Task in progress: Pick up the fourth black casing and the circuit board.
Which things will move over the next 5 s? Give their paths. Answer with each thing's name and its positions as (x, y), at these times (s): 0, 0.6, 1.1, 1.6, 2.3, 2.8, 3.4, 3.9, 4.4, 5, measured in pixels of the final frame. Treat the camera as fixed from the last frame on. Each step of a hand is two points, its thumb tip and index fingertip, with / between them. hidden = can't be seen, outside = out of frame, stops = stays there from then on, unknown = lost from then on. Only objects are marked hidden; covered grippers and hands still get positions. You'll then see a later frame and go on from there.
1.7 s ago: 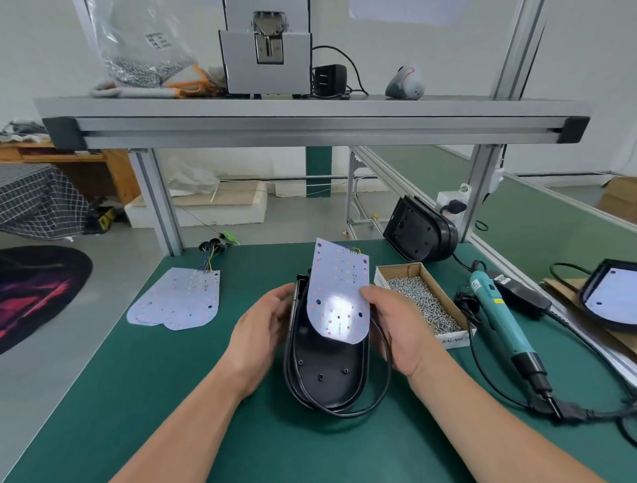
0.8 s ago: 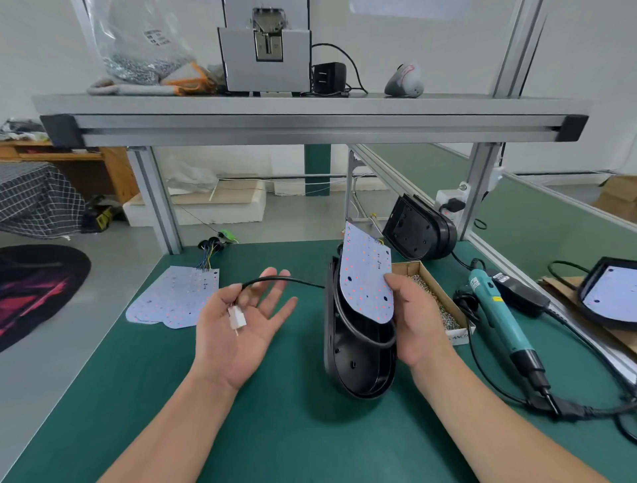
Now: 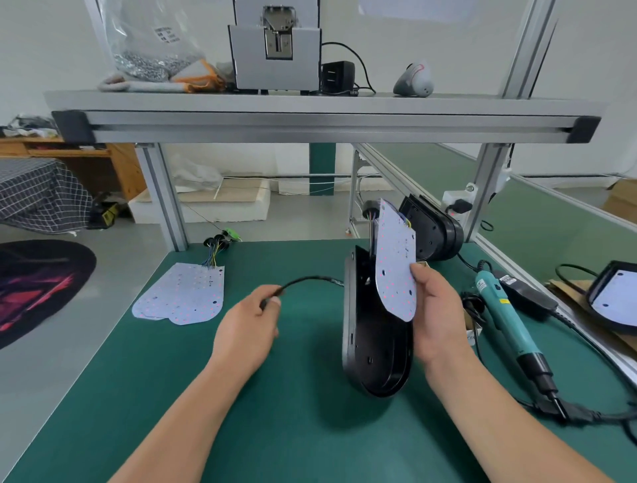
black plastic casing: (376, 329) (348, 369) (345, 357) (341, 362) (313, 355) (315, 353) (325, 352) (339, 345) (331, 340) (323, 344)
white LED circuit board: (396, 261) (353, 306) (360, 298) (353, 303) (367, 333) (396, 335) (396, 335) hidden hidden hidden
black cable with white connector: (297, 282) (299, 293) (274, 300) (277, 307) (249, 295) (253, 295) (271, 324) (287, 321) (289, 323) (272, 313)
left hand: (273, 297)/(285, 295) (319, 314)/(322, 308) (285, 308)/(289, 289) (306, 303)/(286, 314) (277, 291)/(256, 304) (281, 294)/(265, 303) (290, 298)/(298, 305) (313, 316)/(305, 296) (311, 308)/(318, 301) (294, 308)/(311, 297)
right hand: (407, 268)/(388, 260) (363, 292)/(347, 294) (372, 287)/(359, 291) (368, 288)/(351, 290) (359, 308)/(357, 280) (329, 323)/(309, 310) (330, 316)/(323, 311) (336, 324)/(330, 307) (316, 296)/(319, 285) (310, 302)/(305, 293)

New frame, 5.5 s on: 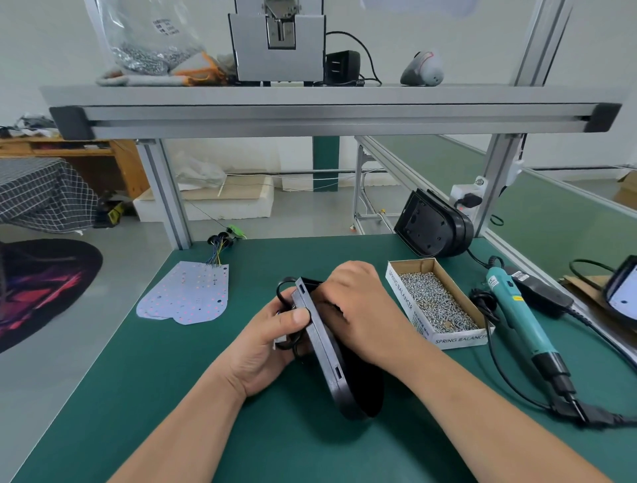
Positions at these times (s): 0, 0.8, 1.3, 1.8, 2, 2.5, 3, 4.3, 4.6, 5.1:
black plastic casing: (338, 351) (339, 353) (342, 347) (319, 331) (327, 335) (336, 341) (334, 346) (368, 333) (361, 331) (346, 346)
white LED circuit board: hidden hidden hidden (379, 354) (362, 342) (345, 328) (337, 346) (364, 334) (359, 333) (344, 347)
black cable with white connector: (289, 319) (288, 319) (289, 321) (273, 311) (281, 311) (286, 317) (281, 309) (292, 310) (304, 284) (304, 284)
left hand: (316, 318)/(319, 302) (316, 316)/(322, 308) (315, 305)/(320, 299) (283, 297)/(301, 288) (302, 309)/(310, 297) (301, 312)/(313, 299) (308, 303)/(304, 300) (269, 290)/(278, 281) (310, 292)/(327, 289) (321, 301)/(325, 299)
right hand: (318, 298)/(321, 305) (318, 301)/(311, 298) (329, 304)/(320, 285) (365, 296)/(356, 282) (357, 289)/(351, 293) (354, 277)/(352, 270) (343, 296)/(340, 266) (373, 284)/(376, 267) (371, 285)/(372, 271) (349, 291)/(349, 287)

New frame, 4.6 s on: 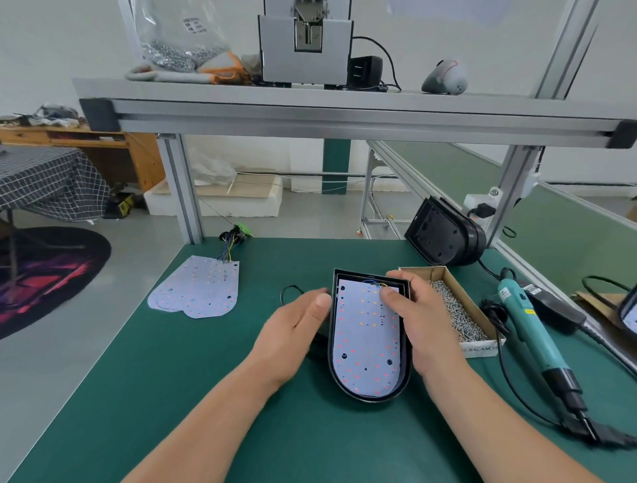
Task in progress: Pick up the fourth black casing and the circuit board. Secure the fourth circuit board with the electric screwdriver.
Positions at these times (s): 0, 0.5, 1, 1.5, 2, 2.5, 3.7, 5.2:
black plastic casing: (370, 335) (355, 349) (353, 350) (361, 360) (376, 380) stops
white LED circuit board: (368, 337) (353, 350) (352, 351) (358, 363) (371, 382) stops
teal electric screwdriver: (535, 335) (535, 335) (535, 335) (535, 335) (535, 335) (535, 335) (568, 304) (499, 296)
left hand: (324, 293)/(339, 291) (332, 303)/(336, 301) (332, 302)/(337, 304) (305, 287)/(304, 272) (348, 332)/(348, 317) (349, 330)/(350, 310) (440, 319)/(445, 332) (376, 309)/(380, 308)
right hand: (382, 290)/(384, 276) (360, 294)/(360, 290) (362, 294)/(361, 292) (366, 309)/(368, 301) (370, 328)/(378, 326) (386, 299)/(386, 284) (551, 296)/(537, 295) (484, 281)/(471, 279)

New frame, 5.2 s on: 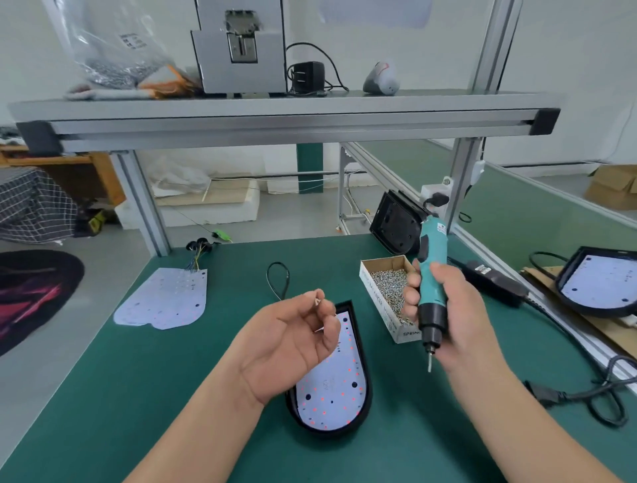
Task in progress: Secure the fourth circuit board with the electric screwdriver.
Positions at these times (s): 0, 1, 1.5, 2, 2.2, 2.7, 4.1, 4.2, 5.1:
teal electric screwdriver: (433, 279) (393, 279) (406, 274) (419, 277) (416, 276) (417, 276) (405, 282) (406, 282) (379, 289)
small silver screw: (317, 302) (328, 333) (329, 333) (339, 338) (340, 339) (340, 339) (340, 339) (341, 340) (342, 381)
left hand: (325, 302)/(328, 301) (322, 333)/(316, 326) (318, 338)/(318, 328) (332, 352)/(332, 342) (333, 353)/(331, 342) (334, 351)/(330, 340) (314, 337)/(322, 326) (294, 325)/(299, 322) (316, 339)/(282, 331)
right hand: (425, 266)/(414, 265) (384, 252)/(371, 246) (406, 241)/(399, 246) (418, 245)/(413, 253) (414, 247)/(409, 253) (413, 248)/(409, 255) (407, 248)/(399, 260) (407, 248)/(400, 260) (367, 262)/(365, 272)

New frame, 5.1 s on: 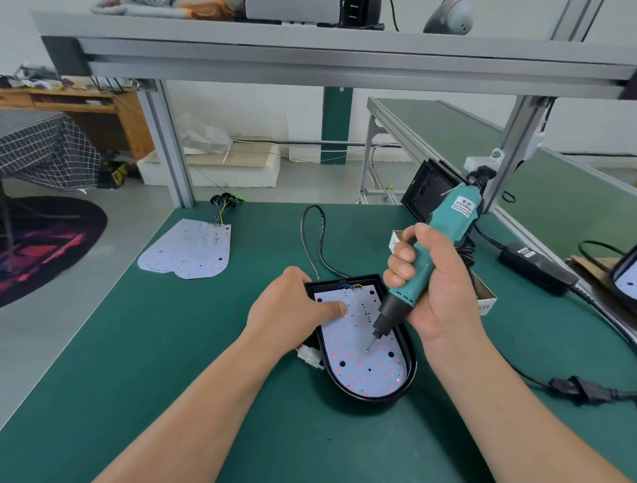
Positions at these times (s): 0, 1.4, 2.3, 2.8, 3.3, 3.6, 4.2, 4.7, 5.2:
teal electric screwdriver: (430, 255) (413, 255) (456, 254) (457, 254) (472, 251) (471, 251) (467, 249) stops
small silver screw: (368, 350) (367, 366) stops
small silver screw: hidden hidden hidden hidden (356, 292) (370, 304) (365, 311) stops
left hand: (345, 305)/(308, 294) (341, 303)/(304, 295) (292, 284)/(304, 270) (320, 260)/(328, 283) (347, 291)/(350, 297) (364, 307)/(359, 310) (371, 317)/(360, 313) (371, 323)/(359, 318) (370, 322)/(358, 318)
right hand: (412, 228)/(409, 238) (373, 269)/(386, 278) (447, 225)/(443, 231) (450, 222)/(444, 230) (473, 216)/(465, 224) (471, 216)/(462, 223) (462, 218)/(455, 224) (457, 219)/(452, 225) (454, 217)/(448, 223)

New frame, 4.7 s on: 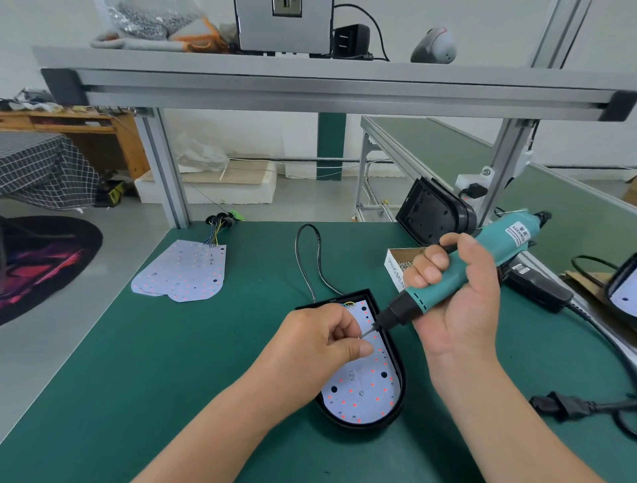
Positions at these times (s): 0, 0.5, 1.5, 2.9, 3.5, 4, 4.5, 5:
teal electric screwdriver: (460, 269) (460, 267) (447, 276) (464, 262) (454, 258) (424, 252) (433, 258) (427, 267)
small silver screw: (360, 338) (359, 338) (355, 331) (365, 318) (364, 319) stops
left hand: (367, 346)/(355, 341) (367, 345)/(354, 341) (366, 334)/(352, 333) (325, 316)/(300, 314) (324, 314)/(300, 312) (324, 317)/(301, 314) (327, 319)/(303, 316) (329, 321)/(304, 317)
right hand: (450, 240)/(445, 246) (446, 238)/(441, 245) (446, 239)/(432, 253) (449, 235)/(447, 250) (429, 232)/(428, 248) (387, 241)/(395, 252) (393, 261)/(392, 245) (386, 257)/(383, 251)

